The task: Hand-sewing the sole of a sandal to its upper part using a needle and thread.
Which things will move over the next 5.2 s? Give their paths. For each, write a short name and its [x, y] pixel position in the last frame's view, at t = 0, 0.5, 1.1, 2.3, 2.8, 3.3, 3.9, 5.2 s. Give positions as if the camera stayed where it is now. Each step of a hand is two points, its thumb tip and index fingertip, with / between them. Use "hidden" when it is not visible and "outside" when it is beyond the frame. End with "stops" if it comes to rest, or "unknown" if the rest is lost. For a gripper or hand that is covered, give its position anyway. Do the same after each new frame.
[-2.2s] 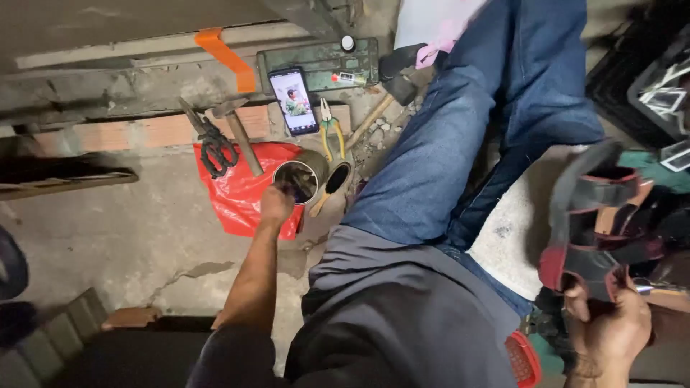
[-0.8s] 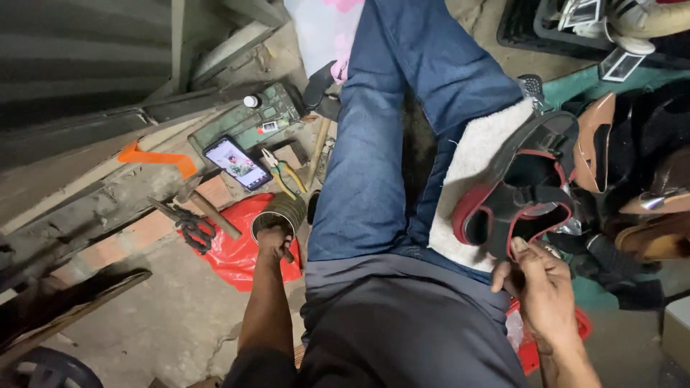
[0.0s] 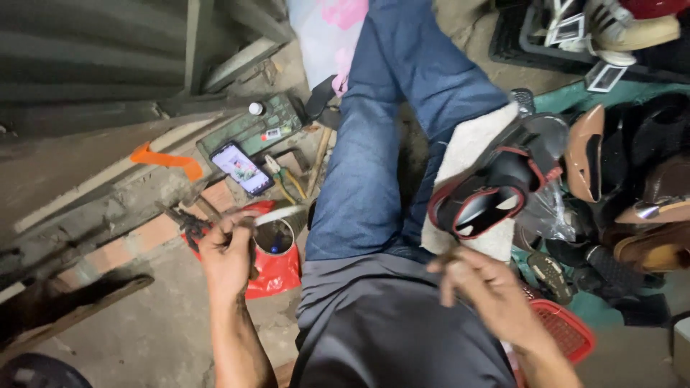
black and red sandal: [498, 181] [498, 181] [498, 181] [498, 181] [498, 181] [498, 181] [494, 172] [643, 326]
wooden-handled sewing awl: hidden [350, 188] [406, 207] [429, 201] [379, 197] [247, 230] [256, 225] [387, 217]
white wax stick: [276, 214] [413, 216] [457, 183] [465, 179] [472, 185] [298, 220] hidden hidden
left hand: [248, 224]/[260, 219] [362, 193]/[352, 164] [402, 226]/[407, 205] [433, 212]/[432, 187] [376, 211]/[380, 199] [272, 226]/[274, 223] [265, 225]/[263, 215] [385, 229]/[390, 207]
right hand: [452, 266]/[445, 284] [439, 236]/[415, 237] [485, 213]/[455, 202] [495, 202]/[467, 208] [498, 211]/[475, 198] [451, 253]/[447, 264] [556, 142]/[539, 153] outside

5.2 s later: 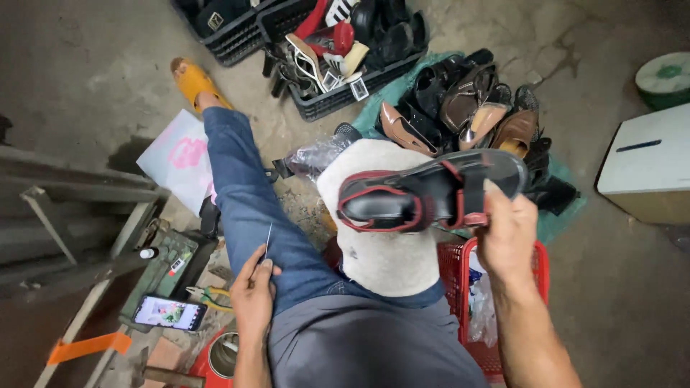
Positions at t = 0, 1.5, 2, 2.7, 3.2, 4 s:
black and red sandal: [431, 194] [401, 180] [377, 233] [322, 213] [326, 207] [322, 220]
wooden-handled sewing awl: [265, 253] [327, 173] [320, 170] hidden hidden hidden
left hand: [267, 262]/[265, 246] [329, 191]/[337, 165] [319, 182]/[330, 173] [307, 185]/[304, 194] [324, 187]/[324, 177] [317, 203]/[317, 196]
right hand: [488, 184]/[476, 208] [437, 150]/[428, 157] [368, 244]/[380, 211] [368, 175]/[355, 157] [376, 172]/[362, 157] [365, 178]/[355, 163]

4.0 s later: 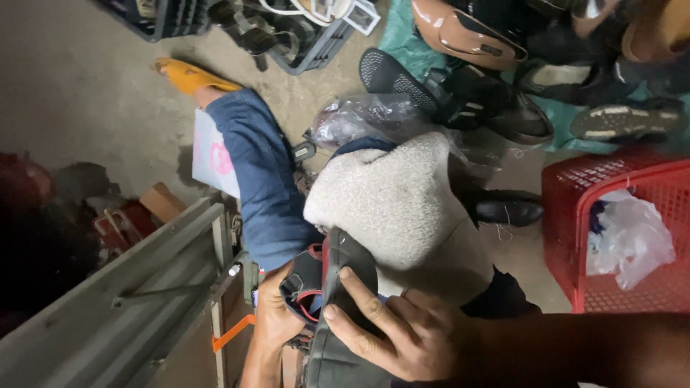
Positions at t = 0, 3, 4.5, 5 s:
left hand: [325, 288]/[324, 273] [293, 322]/[299, 305] [342, 374]/[350, 361] [289, 301]/[301, 298]
right hand: [347, 332]/[329, 309] [588, 76]/[566, 67] [363, 281]/[338, 254] unknown

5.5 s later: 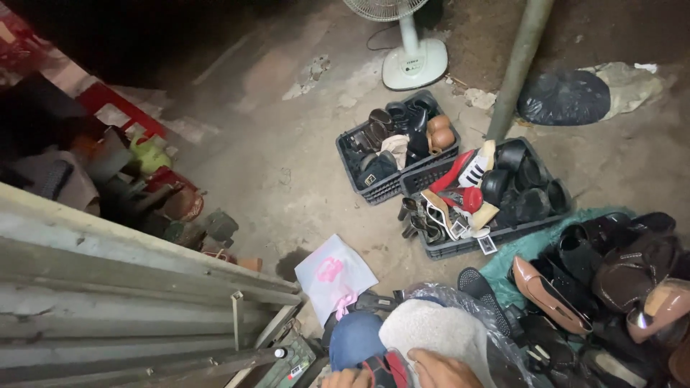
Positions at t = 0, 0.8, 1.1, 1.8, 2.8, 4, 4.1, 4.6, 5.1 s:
black and red sandal: [388, 373] outside outside outside outside outside outside outside outside
black thread: hidden hidden outside hidden hidden [450, 387] stops
left hand: [376, 380]/[369, 377] outside outside outside outside/[377, 386] outside/[373, 387] outside outside outside/[354, 362]
right hand: [421, 369]/[410, 357] [425, 376]/[413, 368] [422, 376]/[414, 371] outside outside/[391, 371] outside outside outside/[481, 387] outside/[495, 382]

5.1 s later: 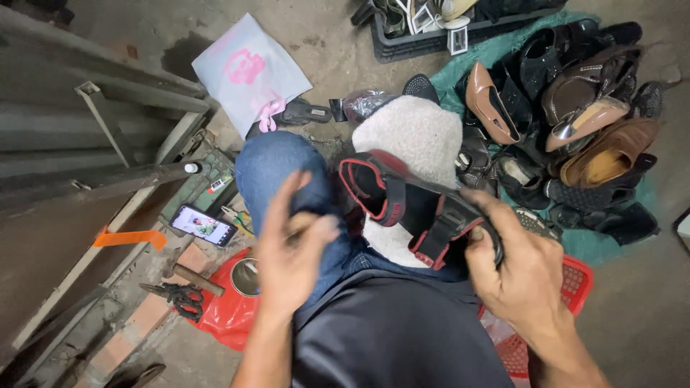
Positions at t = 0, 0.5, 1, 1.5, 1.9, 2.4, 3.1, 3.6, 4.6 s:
black and red sandal: [418, 213] [364, 205] [386, 203] [357, 232] [357, 232] [357, 232] [365, 229] [387, 202] [453, 166]
wooden-handled sewing awl: hidden hidden hidden hidden hidden [311, 221] [275, 232] [220, 261] [136, 307]
black thread: [410, 200] [410, 200] [409, 201] [408, 202] [413, 197] [383, 190] hidden hidden [427, 235]
left hand: [329, 221]/[299, 180] [271, 213]/[299, 231] unknown
right hand: [481, 234]/[470, 195] [390, 241]/[393, 204] [419, 228]/[438, 170] [511, 243]/[499, 236] [454, 214]/[459, 198] [425, 215]/[422, 227] [373, 332]/[392, 227] [421, 244]/[435, 203] [516, 160]/[490, 136]

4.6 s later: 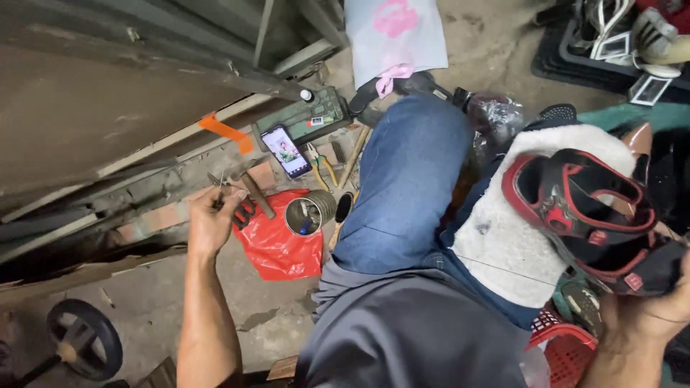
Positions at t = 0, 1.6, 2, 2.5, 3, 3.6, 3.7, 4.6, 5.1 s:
black and red sandal: [593, 221] [543, 224] [539, 235] [524, 220] [528, 227] [562, 250] [559, 249] [575, 249] [568, 252]
wooden-handled sewing awl: [219, 194] hidden [427, 203] [463, 214] [438, 220] [496, 227] [494, 219] [489, 220] [486, 216]
left hand: [241, 193]/[241, 200] [225, 171]/[228, 177] [396, 230]/[416, 222] [432, 223]/[467, 213] [416, 234]/[433, 228] [463, 246]/[499, 226] [462, 242]/[498, 219] [473, 243]/[513, 213] [472, 236]/[505, 210]
right hand: [689, 253]/[665, 211] [586, 269]/[601, 212] [623, 266]/[597, 247] [516, 287]/[546, 247] [535, 271]/[571, 244] [605, 268]/[605, 241] [602, 270]/[604, 244] [612, 269]/[600, 239] [614, 277]/[594, 246]

